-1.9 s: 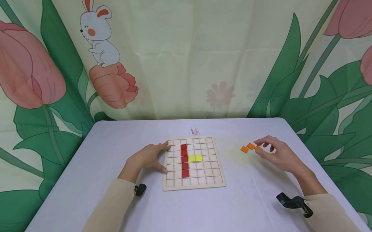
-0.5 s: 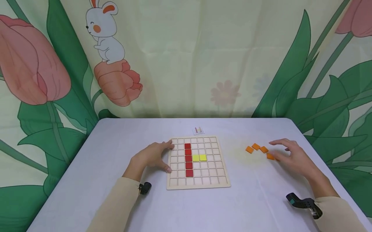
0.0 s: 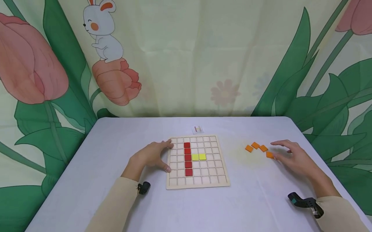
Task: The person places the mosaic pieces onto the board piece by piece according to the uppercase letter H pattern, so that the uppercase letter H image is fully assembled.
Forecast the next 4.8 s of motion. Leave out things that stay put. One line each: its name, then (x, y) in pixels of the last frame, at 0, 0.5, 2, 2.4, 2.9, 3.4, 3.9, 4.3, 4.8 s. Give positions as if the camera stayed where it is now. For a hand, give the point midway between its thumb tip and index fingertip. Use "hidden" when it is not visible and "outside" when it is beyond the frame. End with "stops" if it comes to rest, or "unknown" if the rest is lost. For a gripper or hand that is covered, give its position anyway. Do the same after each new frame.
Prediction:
orange square mosaic tile: hidden (277, 155) (281, 155) (278, 149) (272, 141) (262, 134) (243, 134) (233, 131) (223, 132)
right hand: (275, 151) (276, 154) (281, 155) (280, 149) (273, 142) (263, 137) (245, 136) (233, 133) (224, 133)

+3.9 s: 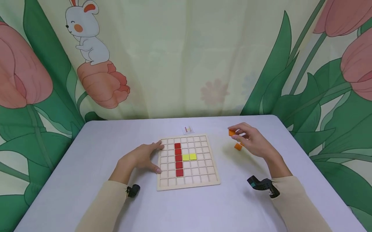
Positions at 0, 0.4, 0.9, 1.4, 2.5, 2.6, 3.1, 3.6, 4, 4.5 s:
orange square mosaic tile: (232, 133) (222, 130) (213, 131) (203, 134) (198, 142) stops
right hand: (233, 134) (222, 132) (213, 132) (204, 136) (198, 143) (198, 143) (199, 144) (201, 144) (209, 146) (221, 144)

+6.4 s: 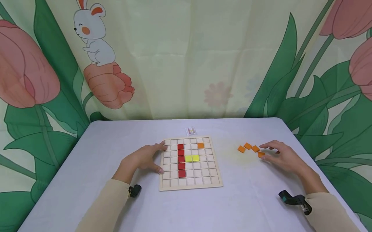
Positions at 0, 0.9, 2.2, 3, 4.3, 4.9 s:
orange square mosaic tile: (261, 155) (262, 155) (250, 146) (231, 143) (205, 148) (202, 150)
right hand: (263, 154) (266, 154) (252, 148) (233, 144) (206, 148) (203, 150)

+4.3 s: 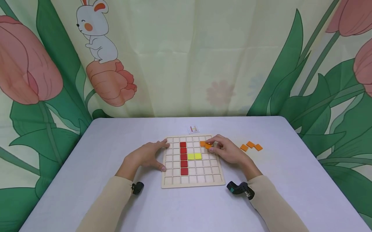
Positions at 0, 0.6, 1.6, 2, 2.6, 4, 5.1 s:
right hand: (209, 147) (205, 149) (208, 146) (214, 142) (225, 144) (256, 148) (259, 148)

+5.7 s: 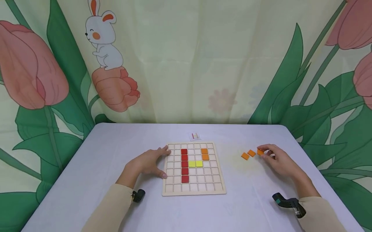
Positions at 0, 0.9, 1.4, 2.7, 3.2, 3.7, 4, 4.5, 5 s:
orange square mosaic tile: (260, 152) (238, 150) (227, 147) (206, 159) (207, 161) stops
right hand: (262, 153) (240, 151) (228, 149) (208, 160) (208, 163) (208, 164) (208, 163) (210, 162) (219, 159)

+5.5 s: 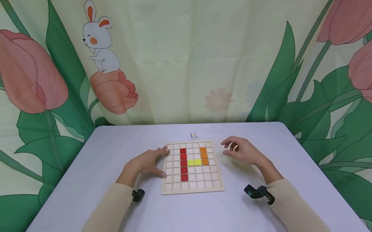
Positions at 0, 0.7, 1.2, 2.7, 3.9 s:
orange square mosaic tile: (250, 150) (250, 150) (250, 150) (248, 149) (221, 151)
right hand: (225, 151) (240, 148) (247, 150) (250, 149) (223, 152)

